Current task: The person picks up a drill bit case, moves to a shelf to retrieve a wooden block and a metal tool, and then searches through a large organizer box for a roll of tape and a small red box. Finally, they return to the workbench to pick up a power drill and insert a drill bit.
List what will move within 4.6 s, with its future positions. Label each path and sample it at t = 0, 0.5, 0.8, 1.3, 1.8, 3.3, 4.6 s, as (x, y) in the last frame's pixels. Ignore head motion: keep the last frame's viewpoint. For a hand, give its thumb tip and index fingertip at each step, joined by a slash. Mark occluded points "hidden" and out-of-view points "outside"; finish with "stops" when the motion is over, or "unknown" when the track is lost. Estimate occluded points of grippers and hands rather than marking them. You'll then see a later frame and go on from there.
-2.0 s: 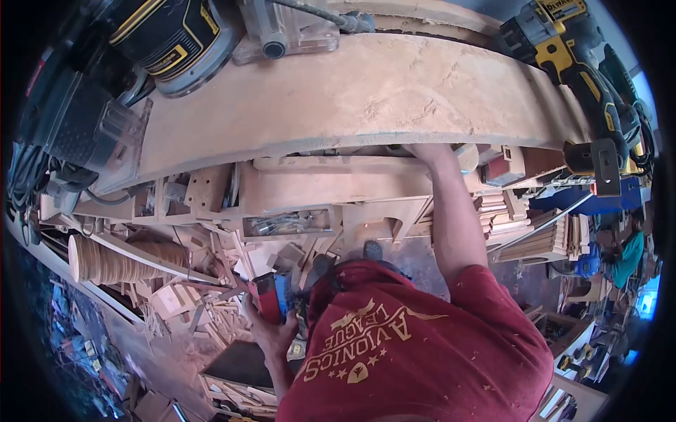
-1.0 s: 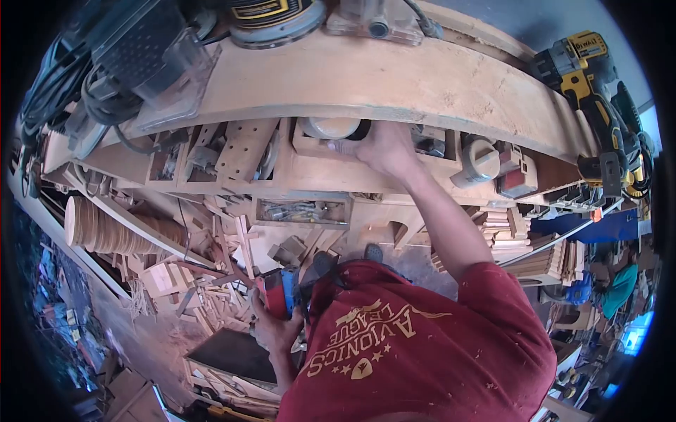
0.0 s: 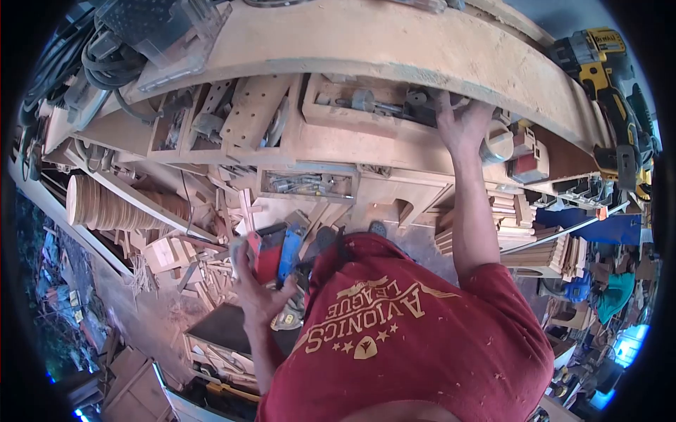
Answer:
red and blue drill bit case: (275, 254) (299, 88) (302, 68) (311, 87) (316, 93) stops
left hand: (294, 275)/(242, 241) (269, 123)/(259, 72) (290, 78)/(280, 40) (303, 89)/(294, 49) (391, 190)/(380, 165) (441, 181)/(442, 172) (465, 271)/(458, 257)
right hand: (438, 85)/(469, 65) (448, 146)/(483, 121) (443, 196)/(469, 175) (415, 255)/(429, 239) (465, 281)/(475, 270) (412, 328)/(414, 328) (483, 324)/(481, 324)

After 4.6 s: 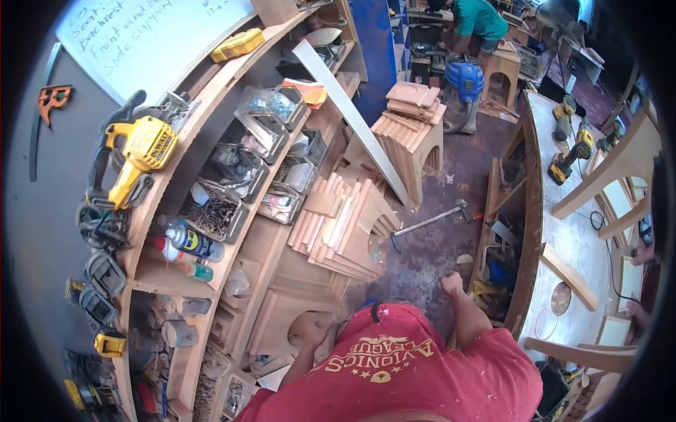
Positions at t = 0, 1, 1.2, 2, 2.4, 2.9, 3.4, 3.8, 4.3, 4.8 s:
left hand: (330, 324)/(320, 321) (367, 234)/(365, 232) (394, 228)/(392, 226) (390, 235)/(389, 232) (352, 243)/(350, 243) (360, 247)/(357, 249) (353, 251)/(351, 251) (361, 238)/(357, 236) (411, 217)/(406, 215) (465, 209)/(468, 201)
right hand: (441, 278)/(443, 277) (481, 290)/(484, 286) (510, 327)/(512, 325) (519, 365)/(522, 367) (517, 358)/(522, 364) (517, 359)/(523, 369) (518, 359)/(522, 369) (499, 351)/(510, 360) (488, 280)/(488, 282) (475, 267)/(479, 268)

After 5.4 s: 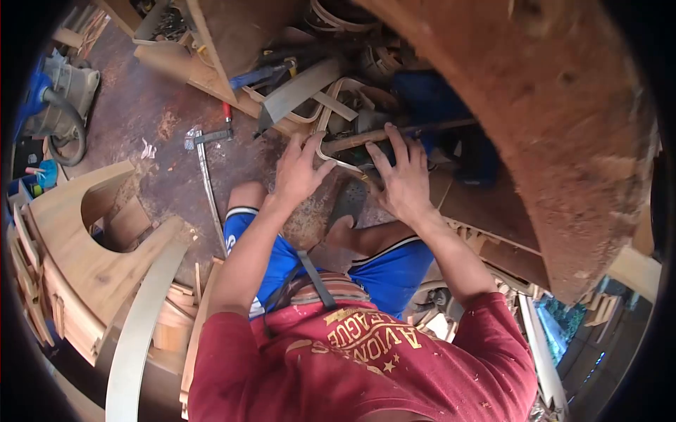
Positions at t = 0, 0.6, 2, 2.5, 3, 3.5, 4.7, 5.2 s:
left hand: (331, 163)/(321, 134) (343, 156)/(344, 136) (349, 112)/(358, 99) (346, 111)/(348, 104) (334, 110)/(333, 109) (311, 140)/(307, 135) (172, 34)/(174, 36) (167, 43)/(172, 39)
right hand: (379, 181)/(372, 148) (403, 170)/(407, 159) (400, 154)/(402, 148) (400, 152)/(402, 148) (399, 149)/(400, 145) (402, 151)/(403, 147) (398, 152)/(401, 137) (395, 151)/(401, 137)

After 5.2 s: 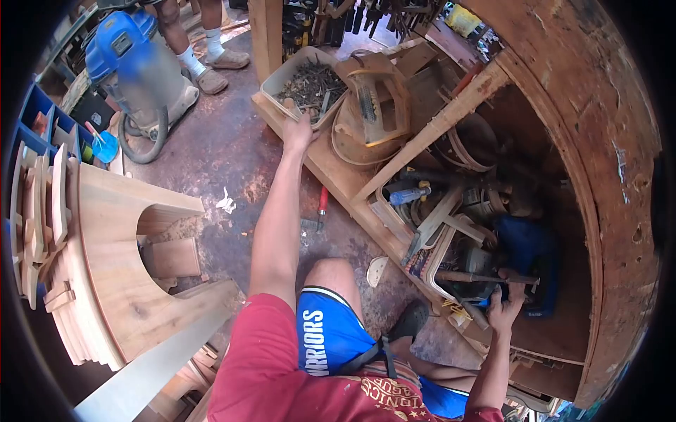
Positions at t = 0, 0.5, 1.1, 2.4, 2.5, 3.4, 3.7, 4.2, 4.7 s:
left hand: (306, 110)/(308, 107) (305, 112)/(307, 108) (306, 112)/(308, 108) (327, 324)/(317, 321) (331, 353)/(322, 346) outside outside outside outside
right hand: (498, 288)/(502, 276) (497, 285)/(503, 275) (496, 285)/(502, 274) (504, 302)/(506, 279) (506, 308)/(509, 285) (309, 383)/(307, 364) (244, 291)/(254, 285) (240, 259)/(252, 248) (229, 233)/(240, 228)

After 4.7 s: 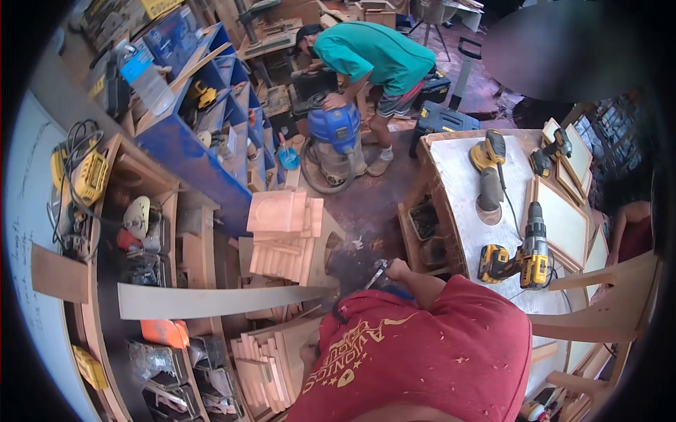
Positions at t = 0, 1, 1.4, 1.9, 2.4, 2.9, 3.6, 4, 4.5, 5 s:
left hand: (320, 341)/(317, 344) (335, 220)/(330, 224) (348, 166)/(344, 171) (373, 80)/(373, 81) (427, 50)/(426, 48) (444, 52)/(441, 49) (518, 74)/(519, 72) (501, 122)/(501, 122) (497, 122)/(498, 121) (496, 122)/(495, 120)
right hand: (386, 271)/(386, 270) (415, 105)/(415, 102) (440, 119)/(442, 115) (436, 119)/(438, 118) (456, 98)/(461, 101) (506, 108)/(509, 111) (531, 108)/(531, 110) (510, 148)/(508, 147) (482, 183)/(479, 183) (491, 179)/(487, 177)

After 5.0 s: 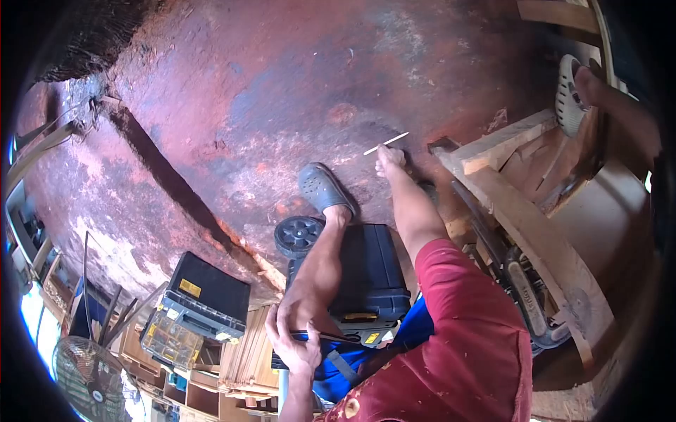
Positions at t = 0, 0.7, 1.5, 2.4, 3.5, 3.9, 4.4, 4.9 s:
thin pale stick: (386, 143) (306, 199) hidden hidden hidden hidden hidden hidden
clear-lidded black and yellow organizer box: (172, 341) (172, 341) (172, 341) (172, 341) (179, 345) (179, 342) (184, 347) (183, 371)
left hand: (311, 321)/(285, 307) (323, 334)/(300, 316) (268, 411)/(279, 397) (263, 419)/(271, 410) (171, 368)/(173, 362) (164, 364)/(166, 358) (76, 353)/(76, 347) (133, 368)/(134, 360)
right hand: (381, 146)/(377, 159) (280, 221)/(291, 214) unknown

